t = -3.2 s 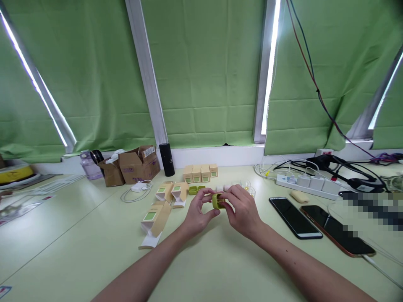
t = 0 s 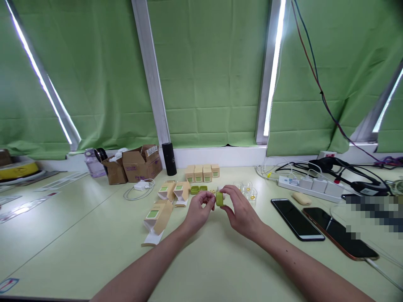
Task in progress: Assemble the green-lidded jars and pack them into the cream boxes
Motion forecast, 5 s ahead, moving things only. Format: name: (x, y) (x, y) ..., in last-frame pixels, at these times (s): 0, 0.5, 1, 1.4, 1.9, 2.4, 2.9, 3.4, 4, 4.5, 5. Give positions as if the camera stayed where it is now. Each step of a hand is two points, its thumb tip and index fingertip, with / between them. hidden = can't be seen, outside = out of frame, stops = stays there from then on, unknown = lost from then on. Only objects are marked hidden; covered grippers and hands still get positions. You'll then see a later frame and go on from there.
left hand: (218, 197)/(215, 201) (217, 197)/(214, 201) (216, 197)/(214, 201) (215, 196)/(212, 201) (210, 197)/(210, 187) (217, 204)/(218, 191) (216, 203)/(218, 190) (216, 203)/(217, 190) (215, 203)/(217, 191) (216, 203)/(217, 190) (215, 200)/(214, 188)

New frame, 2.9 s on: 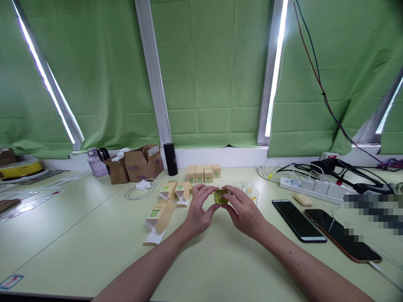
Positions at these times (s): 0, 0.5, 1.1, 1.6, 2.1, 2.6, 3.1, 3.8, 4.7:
green jar lid: (221, 197) (220, 197) (220, 197) (220, 197) (221, 195) (218, 197) (221, 197) (221, 202) (213, 193)
small pale yellow lid stem: hidden hidden hidden hidden (220, 189) (213, 196) (220, 192) hidden hidden
left hand: (218, 203)/(220, 190) (217, 203)/(219, 190) (217, 203)/(218, 191) (217, 203)/(219, 190) (217, 200)/(216, 188) (215, 194)/(213, 199) (213, 198)/(213, 192) (219, 209)/(223, 194) (216, 201)/(211, 187)
right hand: (227, 203)/(219, 198) (228, 203)/(218, 199) (227, 203)/(218, 201) (227, 203)/(217, 198) (227, 206)/(223, 189) (229, 207)/(220, 192) (226, 203)/(223, 191) stops

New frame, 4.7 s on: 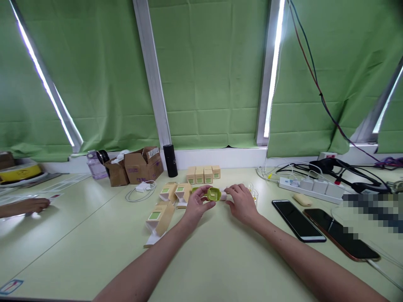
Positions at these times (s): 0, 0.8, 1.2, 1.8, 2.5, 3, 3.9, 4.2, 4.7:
green jar lid: (213, 195) (207, 191) (209, 192) (211, 195) (216, 196) (218, 198) (219, 200) (220, 200) (222, 197)
left hand: (217, 202)/(211, 188) (211, 197)/(204, 186) (211, 198)/(209, 186) (211, 198)/(213, 187) (217, 201)/(214, 190) (220, 204)/(216, 193) (224, 206)/(215, 199) (224, 205)/(216, 200) (222, 205)/(220, 190)
right hand: (229, 200)/(225, 193) (228, 190)/(223, 189) (232, 192)/(229, 191) (233, 197)/(230, 187) (228, 195)/(227, 190) (223, 199)/(224, 196) (223, 198)/(222, 198) (223, 198)/(220, 194) (227, 195)/(226, 195)

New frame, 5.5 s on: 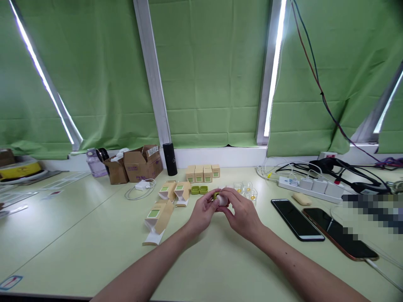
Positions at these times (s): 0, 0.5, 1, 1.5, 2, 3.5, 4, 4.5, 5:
green jar lid: (217, 197) (216, 197) (214, 197) (215, 200) (214, 200) (220, 200) (213, 191) (211, 189) (207, 186)
white cylindrical insert: (222, 200) (221, 202) (219, 201) (219, 201) (218, 201) hidden (217, 196) (214, 194) (211, 191)
clear jar with yellow feet: (253, 196) (253, 196) (253, 196) (253, 196) (253, 196) (253, 196) (252, 197) (252, 197) (229, 194)
left hand: (221, 200)/(223, 190) (220, 201)/(222, 191) (222, 198)/(220, 190) (226, 203)/(222, 190) (224, 200)/(223, 192) (217, 206)/(221, 191) (215, 192)/(214, 190) (210, 189)/(214, 192) (206, 186)/(210, 191)
right hand: (222, 205)/(218, 196) (223, 205)/(216, 197) (223, 203)/(214, 197) (225, 205)/(217, 198) (224, 204)/(217, 200) (226, 191)/(224, 199) (242, 190)/(238, 190) (259, 196)/(256, 197) (235, 196)/(235, 194)

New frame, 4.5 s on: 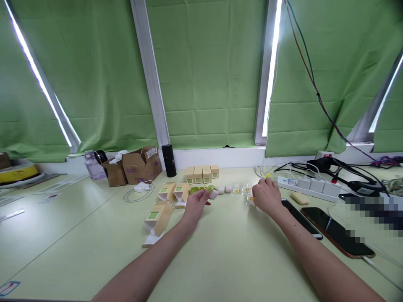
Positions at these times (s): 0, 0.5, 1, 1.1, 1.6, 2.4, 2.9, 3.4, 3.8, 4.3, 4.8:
green jar lid: (210, 190) (206, 187) (206, 186) (207, 186) (210, 189) (214, 193) (215, 194) (216, 196) (217, 198) (218, 199) (219, 195)
white cylindrical insert: (213, 195) (210, 192) (210, 192) (210, 192) (213, 194) (216, 199) (217, 200) (218, 202) hidden hidden hidden
clear jar with yellow feet: (251, 197) (228, 195) (231, 196) (230, 196) (223, 201) (220, 203) (220, 203) (219, 204) (219, 204) (219, 204) (220, 199)
left hand: (209, 190)/(213, 193) (205, 188)/(209, 192) (205, 188)/(209, 191) (205, 188)/(209, 192) (209, 189)/(211, 192) (213, 193)/(213, 192) (214, 194)/(213, 194) (216, 197)/(214, 195) (217, 198)/(215, 196) (214, 195)/(214, 194) (218, 201)/(213, 192)
right hand: (258, 197)/(254, 197) (234, 197)/(234, 195) (237, 188)/(228, 186) (236, 189)/(228, 186) (224, 208)/(225, 191) (223, 204)/(224, 191) (223, 206)/(223, 192) (221, 207)/(222, 192) (221, 207)/(222, 192) (222, 205)/(222, 191) (224, 198)/(225, 187)

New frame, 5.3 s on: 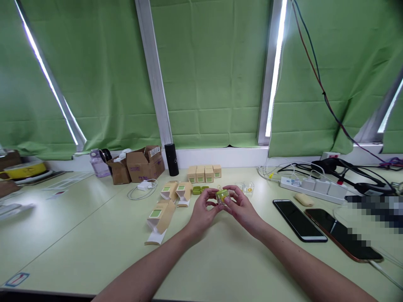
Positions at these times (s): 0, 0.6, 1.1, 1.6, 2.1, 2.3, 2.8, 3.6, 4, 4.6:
green jar lid: (222, 195) (225, 191) (224, 192) (220, 198) (218, 205) (217, 205) (217, 205) (217, 205) hidden hidden
clear jar with yellow feet: (224, 199) (228, 194) (229, 193) (222, 199) (218, 211) stops
open cream box: (161, 217) (161, 217) (161, 217) (161, 217) (161, 217) (161, 217) (161, 217) (188, 180) (224, 183) (223, 189)
left hand: (225, 204)/(219, 193) (218, 197)/(214, 190) (218, 196)/(216, 192) (225, 207)/(220, 193) (220, 214)/(220, 203) (221, 216)/(219, 198) (185, 193)/(182, 183) (197, 191)/(194, 180) (224, 195)/(225, 185) (224, 196)/(221, 184)
right hand: (226, 198)/(225, 191) (232, 190)/(229, 188) (233, 191)/(232, 188) (228, 202)/(231, 187) (229, 195)/(233, 191) (229, 196)/(232, 192) (230, 194)/(233, 190) (226, 195)/(230, 189) (224, 194)/(227, 190) (230, 190)/(227, 183)

